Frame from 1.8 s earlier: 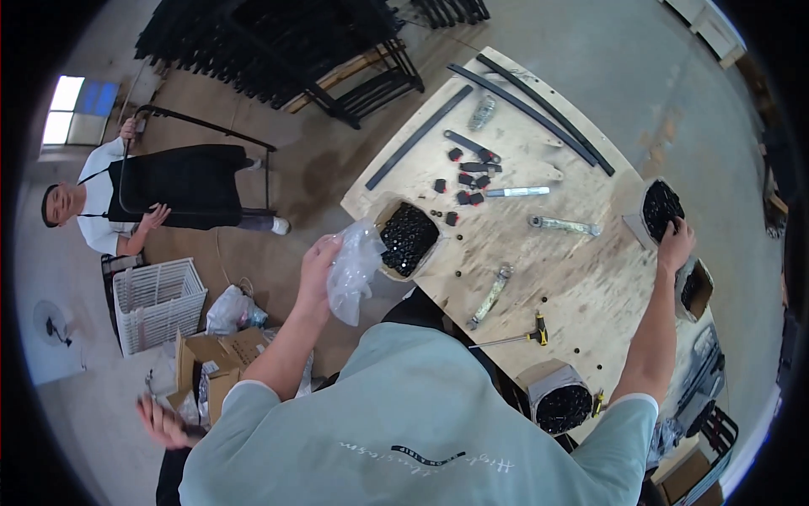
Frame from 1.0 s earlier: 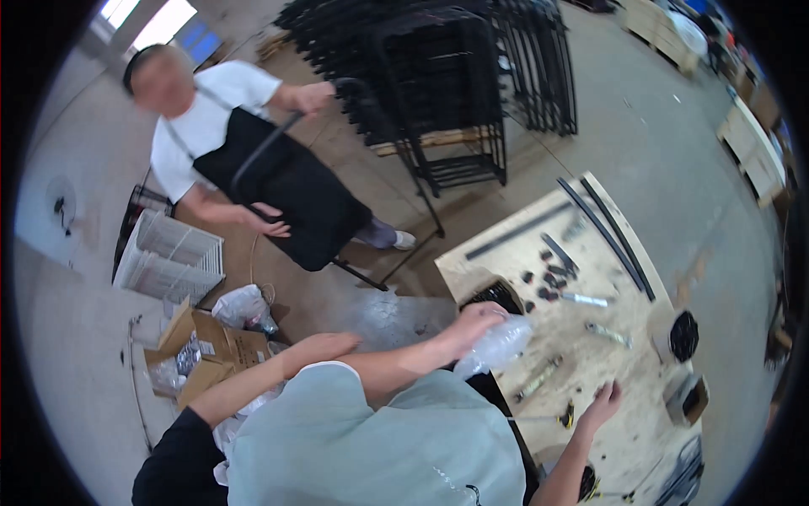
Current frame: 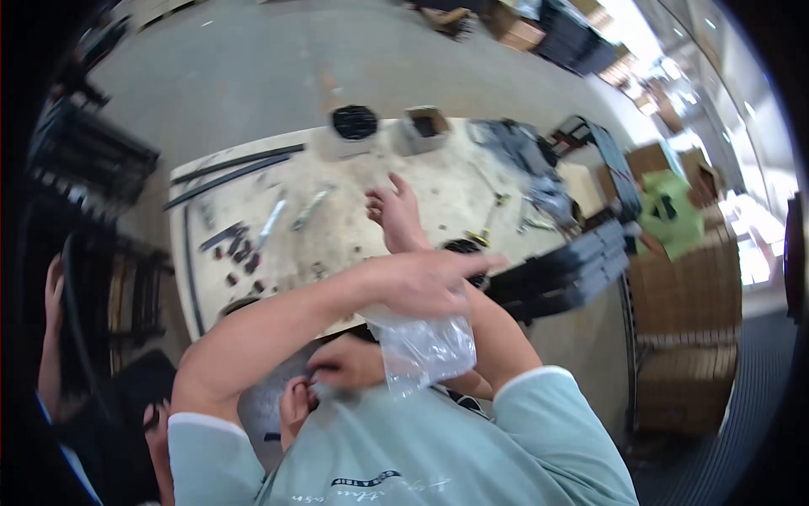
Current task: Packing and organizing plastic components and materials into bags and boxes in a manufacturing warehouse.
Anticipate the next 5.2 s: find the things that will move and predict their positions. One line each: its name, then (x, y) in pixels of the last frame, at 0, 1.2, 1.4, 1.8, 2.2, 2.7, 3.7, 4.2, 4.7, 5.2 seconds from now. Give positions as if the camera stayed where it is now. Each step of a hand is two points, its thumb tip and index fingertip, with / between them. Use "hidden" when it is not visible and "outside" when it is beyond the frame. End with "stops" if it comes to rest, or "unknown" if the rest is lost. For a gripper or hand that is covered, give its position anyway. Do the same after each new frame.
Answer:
crumpled clear plastic bag: (423, 348) (265, 370) (268, 396) (271, 406) (258, 427) (250, 431) (271, 455) (300, 439) (308, 451) (322, 443)
left hand: (455, 299)/(499, 255) (245, 329)/(251, 314) (245, 358)/(249, 340) (250, 374)/(249, 357) (235, 395)/(235, 381) (224, 401)/(226, 389) (241, 428)/(240, 416) (272, 415)/(268, 405) (279, 437)/(274, 427) (288, 433)/(286, 424)
right hand: (382, 196)/(394, 176) (394, 310)/(398, 317) (388, 290)/(393, 297) (377, 264)/(383, 260) (407, 238)/(407, 238) (400, 260)/(399, 257) (448, 245)/(449, 241) (445, 233)/(445, 230) (340, 299)/(338, 294) (342, 254)/(342, 252)

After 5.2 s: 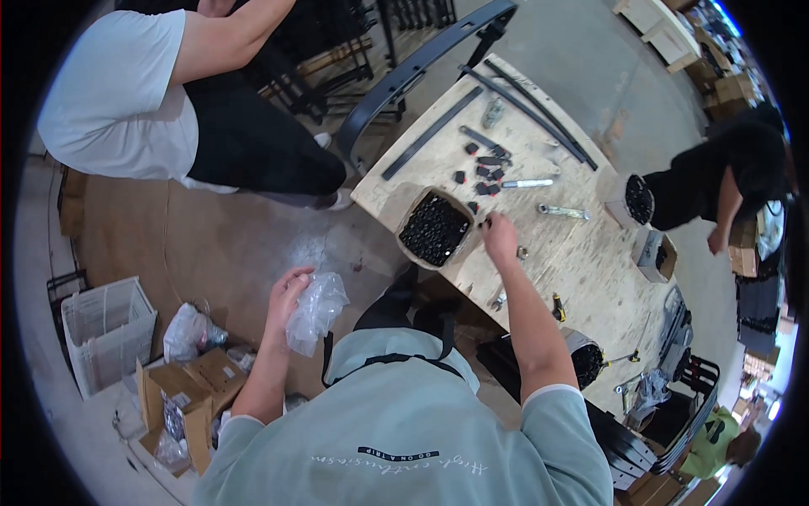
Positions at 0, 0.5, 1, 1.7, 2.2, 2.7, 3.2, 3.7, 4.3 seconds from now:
crumpled clear plastic bag: (316, 311) (322, 374) (349, 412) (378, 371) (411, 475) (401, 461) (400, 358) (420, 245) (366, 228)
small silver metal plate: hidden (383, 303) (383, 303) (383, 303) (431, 295) (442, 293) (378, 342) (430, 245) (392, 215)
left hand: (305, 276)/(312, 270) (303, 345)/(308, 337) (323, 392)/(324, 384) (362, 369)/(359, 362) (389, 473)/(390, 467) (380, 466)/(384, 460) (399, 332)/(402, 330) (421, 217)/(422, 221) (372, 206)/(369, 208)
right hand: (487, 222)/(489, 221) (500, 204)/(500, 201) (518, 173)/(517, 169) (472, 304)/(471, 304) (463, 296)/(465, 309) (450, 294)/(460, 297) (405, 315)/(404, 317) (450, 215)/(447, 216) (507, 278)/(503, 278)

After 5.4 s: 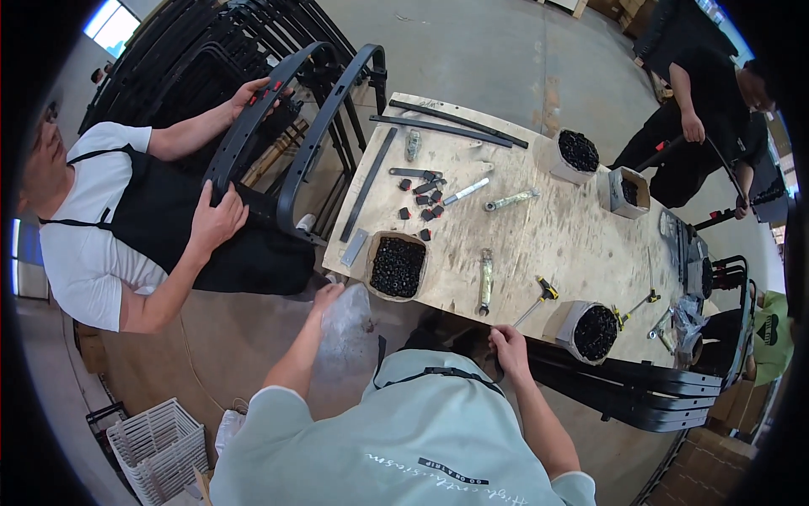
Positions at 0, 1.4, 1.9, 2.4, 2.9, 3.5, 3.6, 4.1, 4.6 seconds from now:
crumpled clear plastic bag: (345, 323) (401, 340) (406, 351) (403, 363) (403, 359) (382, 350) (377, 349) (371, 351) (400, 349)
flat dark metal bar with holes: (413, 172) (413, 172) (421, 193) (422, 188) (424, 174) stops
short black tool: (426, 187) (426, 187) (426, 187) (426, 187) (431, 208) (425, 204) (421, 206) (444, 203) (460, 192)
shiny silver wrench: (466, 191) (466, 191) (466, 191) (466, 191) (466, 191) (466, 191) (466, 191) (466, 191) (479, 220)
left hand: (343, 285)/(345, 286) (391, 318)/(388, 313) (394, 331)/(389, 317) (391, 342)/(389, 332) (391, 337)/(390, 331) (371, 326)/(370, 318) (366, 327)/(367, 320) (363, 329)/(364, 323) (388, 328)/(387, 323)
right hand: (495, 330)/(492, 330) (409, 277)/(409, 271) (454, 198)/(450, 192) (448, 206)/(447, 197) (453, 229)/(452, 219) (433, 225)/(431, 217) (428, 223)/(427, 216) (451, 215)/(448, 207) (499, 231)/(497, 224)

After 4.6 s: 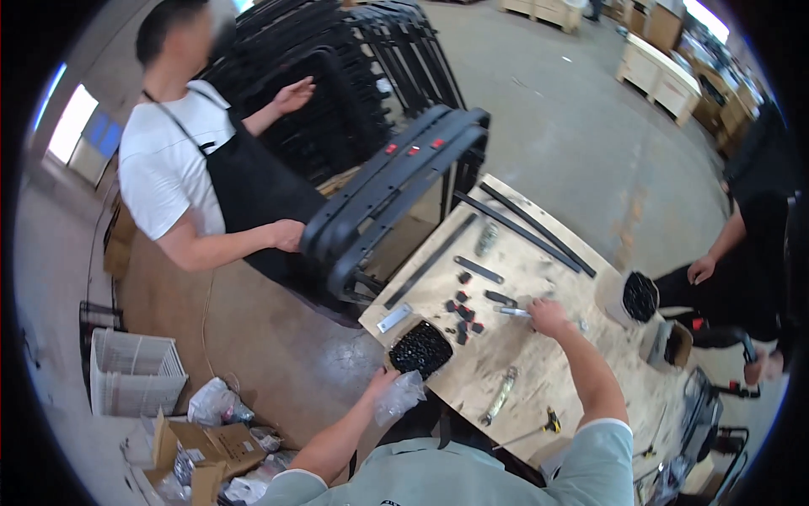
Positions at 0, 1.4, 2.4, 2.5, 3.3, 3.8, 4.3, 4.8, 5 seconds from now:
crumpled clear plastic bag: (399, 396) (354, 279) (462, 392) (458, 398) (458, 413) (512, 450) (500, 486) outside (460, 475)
round carton of black screws: (587, 459) (587, 459) (553, 421) (549, 424) (546, 434) (611, 459) stops
shiny silver wrench: (520, 312) (518, 236) (518, 236) (518, 236) (518, 236) (518, 236) (518, 236) (518, 236) hidden
left hand: (397, 373)/(397, 368) (285, 219)/(284, 217) (497, 384)/(505, 357) (491, 395)/(500, 368) (489, 403)/(491, 388) (535, 432)/(533, 438) (495, 486)/(519, 479) (484, 496)/(512, 495) (541, 395)/(551, 394)
right hand: (534, 320)/(534, 313) (546, 421)/(548, 423) (519, 417)/(529, 419) (517, 425)/(528, 428) (518, 447)/(528, 449) (501, 444)/(528, 442) (496, 481)/(511, 474) (485, 505)/(498, 502) (462, 477)/(467, 474)

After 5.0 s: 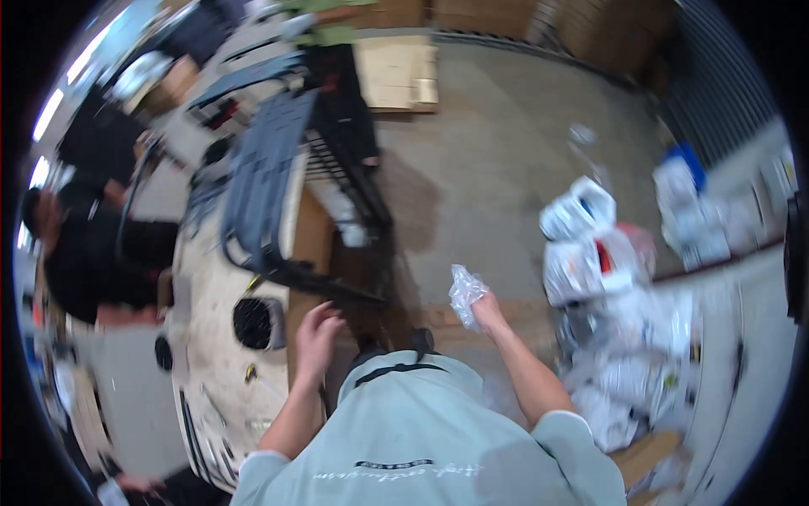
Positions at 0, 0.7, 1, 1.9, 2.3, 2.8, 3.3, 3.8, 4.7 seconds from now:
crumpled clear plastic bag: (466, 296) (479, 327) (491, 290) (453, 231) (513, 243) (481, 181) (446, 107) (419, 122) (434, 130)
empty clear bag with torn strip: (599, 175) (599, 175) (599, 175) (599, 175) (599, 175) (599, 175) (599, 175) (599, 175) (592, 147)
left hand: (333, 320)/(331, 305) (382, 253)/(387, 251) (494, 278)/(491, 265) (456, 234)/(456, 216) (512, 250)/(523, 227) (472, 183)/(480, 172) (454, 110)/(460, 106) (429, 120)/(434, 118) (456, 136)/(462, 141)
right hand: (465, 295)/(462, 289) (482, 333)/(487, 326) (490, 293)/(495, 276) (465, 222)/(451, 219) (521, 236)/(509, 231) (500, 184)/(488, 184) (497, 287)/(500, 299) (484, 267)/(491, 285) (462, 135)/(460, 137)

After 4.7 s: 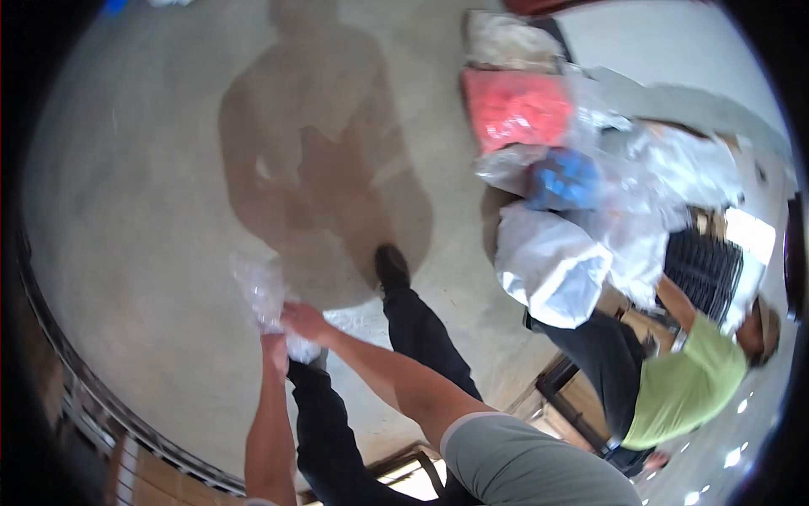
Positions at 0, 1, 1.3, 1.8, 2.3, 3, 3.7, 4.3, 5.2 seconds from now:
crumpled clear plastic bag: (301, 344) (225, 138) (310, 142) (312, 197) (301, 172) (310, 362) (240, 446) (268, 341) (330, 184)
small empty clear bag: (268, 307) (235, 134) (334, 148) (338, 211) hidden hidden hidden hidden hidden
empty clear bag with torn strip: (259, 283) (240, 121) (335, 134) (335, 205) (327, 179) (772, 378) outside (404, 428) (357, 207)
clear bag of blue plastic parts: (565, 178) (565, 178) (565, 178) (565, 178) (487, 206) (425, 277) (424, 357) (476, 370) (473, 340)
left hand: (288, 320)/(282, 305) (234, 147)/(238, 140) (304, 171)/(314, 158) (296, 148)/(300, 141) (156, 162)/(161, 162) (287, 195)/(285, 199) (282, 170)/(288, 190) (248, 171)/(247, 193) (284, 138)/(279, 164)
right hand: (278, 312)/(275, 305) (241, 132)/(248, 120) (314, 152)/(322, 137) (320, 201)/(360, 190) (323, 159)/(344, 160) (345, 357)/(351, 349) (263, 450)/(267, 444) (291, 336)/(293, 326) (338, 196)/(342, 200)

